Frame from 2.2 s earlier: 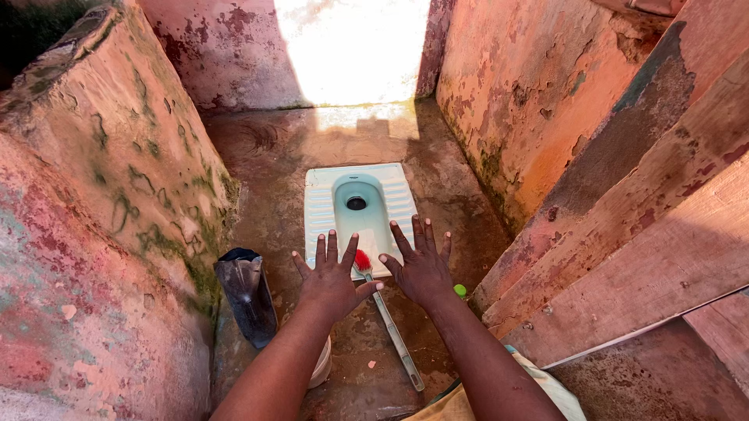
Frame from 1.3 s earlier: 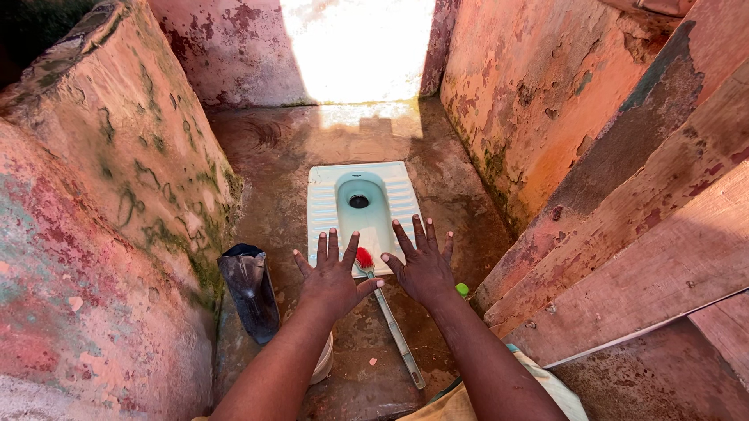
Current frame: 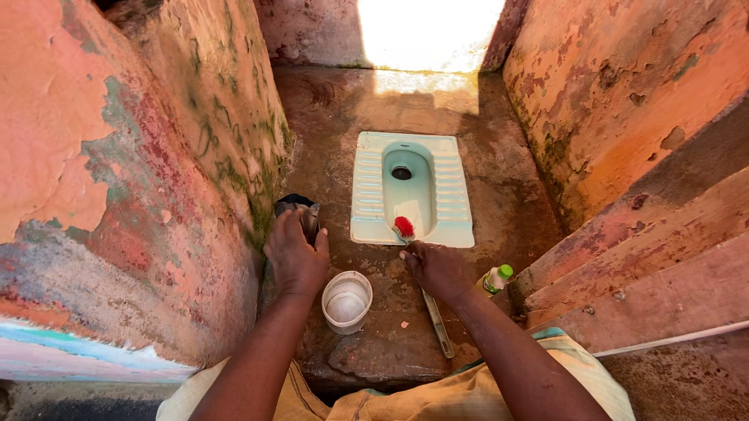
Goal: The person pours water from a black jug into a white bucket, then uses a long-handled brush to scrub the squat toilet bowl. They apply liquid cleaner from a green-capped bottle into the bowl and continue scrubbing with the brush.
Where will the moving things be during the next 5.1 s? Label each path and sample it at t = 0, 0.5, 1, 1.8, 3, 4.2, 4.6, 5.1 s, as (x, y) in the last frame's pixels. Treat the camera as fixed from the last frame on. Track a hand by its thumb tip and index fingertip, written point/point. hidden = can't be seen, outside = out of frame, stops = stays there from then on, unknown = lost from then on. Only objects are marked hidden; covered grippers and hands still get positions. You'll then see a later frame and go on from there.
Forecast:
black plastic jug: (297, 222) (301, 229) (309, 227) (334, 253) (325, 256) (328, 243) (301, 237) (300, 234)
small white bucket: (346, 301) (346, 301) (366, 285) (385, 260) (383, 265) (378, 265) (375, 263) (374, 257)
left hand: (322, 233)/(297, 211) (319, 241)/(284, 220) (321, 232)/(286, 218) (332, 235)/(320, 225) (357, 239)/(347, 221) (314, 228)/(304, 218) (285, 227)/(273, 219) (352, 283)/(345, 243)
right hand: (403, 255)/(414, 260) (381, 317)/(365, 285) (382, 308)/(387, 301) (392, 284)/(398, 278) (393, 286)/(396, 283) (387, 283)/(390, 277) (386, 283)/(389, 277) (382, 278)/(386, 269)

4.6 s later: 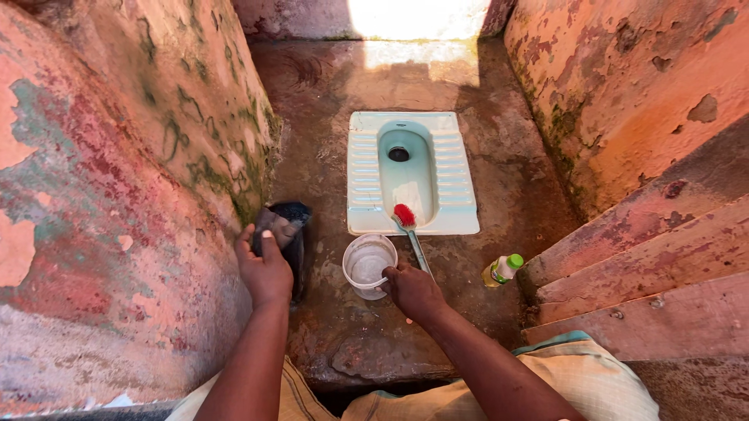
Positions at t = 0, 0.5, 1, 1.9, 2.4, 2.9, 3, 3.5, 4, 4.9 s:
small white bucket: (370, 264) (368, 260) (349, 241) (333, 228) (335, 236) (352, 299) (353, 301) (339, 252) (353, 231) (411, 221)
long-handled brush with red bristles: (423, 262) (423, 262) (423, 270) (413, 230) (406, 252) (429, 260) (433, 258) (435, 253) (444, 244) (451, 259)
left hand: (266, 232)/(253, 223) (345, 289)/(335, 245) (349, 265)/(335, 247) (341, 244)/(316, 229) (343, 248)/(318, 233) (361, 290)/(347, 277) (365, 287)/(348, 276) (354, 233)/(335, 225) (365, 228)/(349, 213) (430, 208)/(412, 195)
right hand: (383, 284)/(386, 277) (378, 280)/(382, 270) (407, 271)/(418, 247) (422, 271)/(427, 268) (417, 277)/(420, 269) (457, 289)/(450, 284) (462, 289)/(456, 286) (463, 280)/(462, 281) (460, 274)/(464, 273) (473, 290)/(472, 288)

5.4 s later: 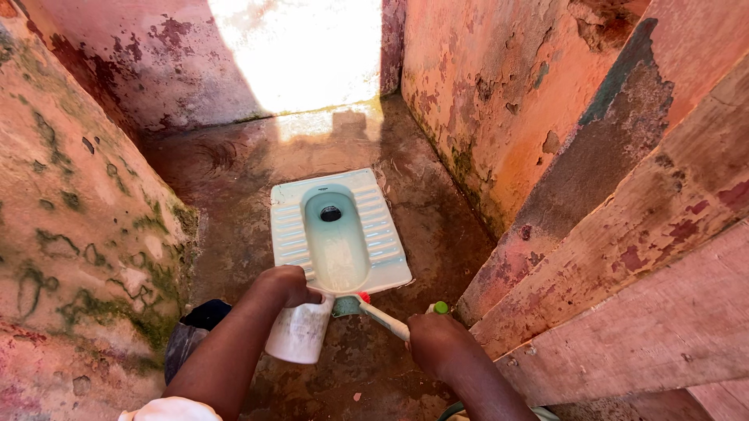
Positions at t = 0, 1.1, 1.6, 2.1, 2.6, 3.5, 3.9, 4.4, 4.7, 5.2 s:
small white bucket: (300, 327) (262, 335) (256, 327) (256, 336) (256, 339) (262, 350) (276, 347) (285, 344) (284, 343) (293, 345)
long-handled brush with red bristles: (385, 320) (388, 299) (346, 327) (348, 321) (358, 325) (413, 281) (401, 267) (400, 252) (399, 237) (393, 234)
left hand: (322, 300)/(299, 293) (276, 348)/(245, 335) (267, 341)/(234, 330) (268, 354)/(237, 344) (269, 357)/(238, 351) (272, 373)/(237, 357) (286, 371)/(260, 354) (294, 361)/(270, 351) (294, 362)/(269, 355) (304, 360)/(280, 354)
right hand: (412, 347)/(415, 342) (395, 322)/(404, 318) (365, 350)/(373, 348) (368, 351)/(376, 344) (385, 354)/(388, 343) (431, 315)/(434, 305) (422, 289)/(425, 287) (421, 271)/(425, 271) (422, 265)/(421, 259) (414, 255)/(412, 247)

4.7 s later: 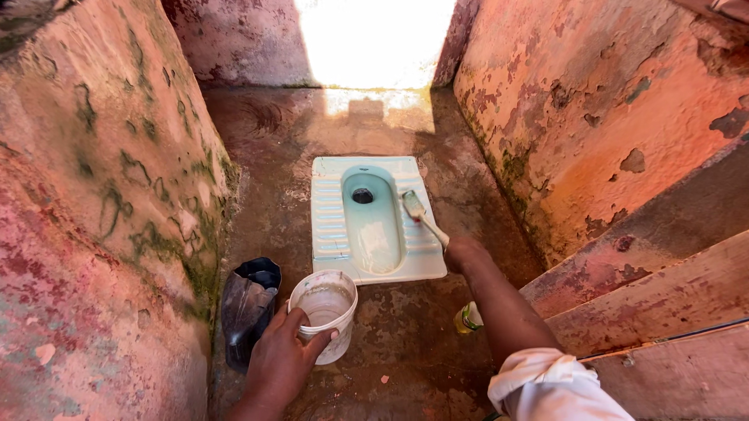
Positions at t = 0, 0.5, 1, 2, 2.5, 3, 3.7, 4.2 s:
small white bucket: (324, 313) (329, 317) (328, 314) (328, 315) (328, 302) (325, 285) (329, 297) (333, 302)
long-handled brush with red bristles: (433, 229) (428, 225) (431, 223) (404, 267) (365, 256) (356, 245) (353, 230) (386, 250)
left hand: (334, 333)/(306, 322) (340, 333)/(313, 324) (338, 333)/(310, 327) (337, 330)/(309, 310) (336, 313)/(311, 299) (336, 299)/(313, 291) (338, 312)/(317, 304) (342, 316)/(321, 306)
right hand: (453, 261)/(451, 255) (448, 250)/(445, 242) (448, 249)/(444, 243) (433, 273)/(433, 270) (389, 283)/(393, 280) (369, 271)/(377, 269) (375, 255)/(375, 251) (406, 273)/(408, 272)

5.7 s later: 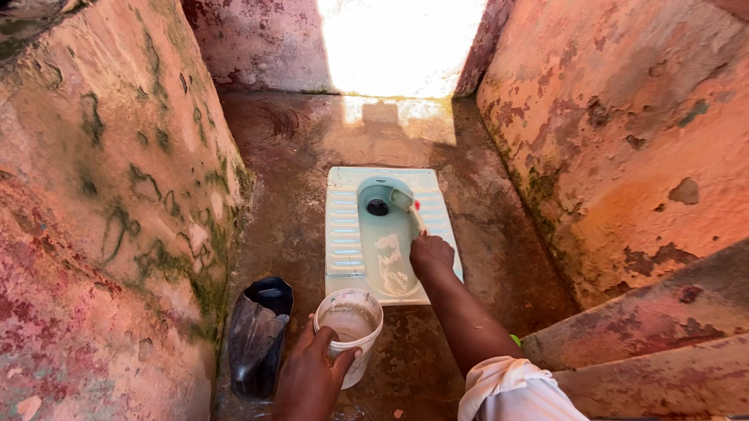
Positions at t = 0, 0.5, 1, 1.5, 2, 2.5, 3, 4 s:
long-handled brush with red bristles: (418, 225) (421, 213) (417, 215) (425, 217) (438, 251) (431, 318) (430, 322) (429, 315)
right hand: (423, 233)/(426, 247) (419, 244)/(418, 237) (417, 242)/(417, 235) (429, 233)/(430, 233) (469, 284)/(463, 275) (472, 354)/(455, 332) (461, 366)/(459, 336) (456, 351)/(448, 327)

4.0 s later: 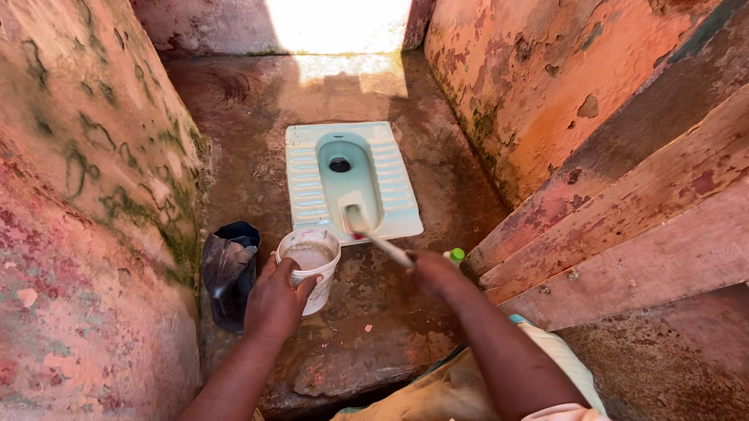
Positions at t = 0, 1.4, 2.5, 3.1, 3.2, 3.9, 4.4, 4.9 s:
small white bucket: (310, 267) (311, 263) (316, 245) (318, 256) stops
long-handled brush with red bristles: (389, 248) (359, 229) (372, 212) (377, 229) (364, 234) (364, 230) (377, 238) (357, 231)
left hand: (317, 277)/(295, 267) (320, 275)/(297, 268) (322, 254)/(307, 248) (323, 251)/(304, 244) (324, 254)/(304, 249) stops
right hand: (413, 274)/(407, 257) (377, 244)/(380, 241) (380, 231)/(382, 227) (385, 249)/(392, 245) (387, 254)/(393, 249) (381, 253)/(387, 247) (392, 256)/(400, 252) (378, 258)/(381, 244)

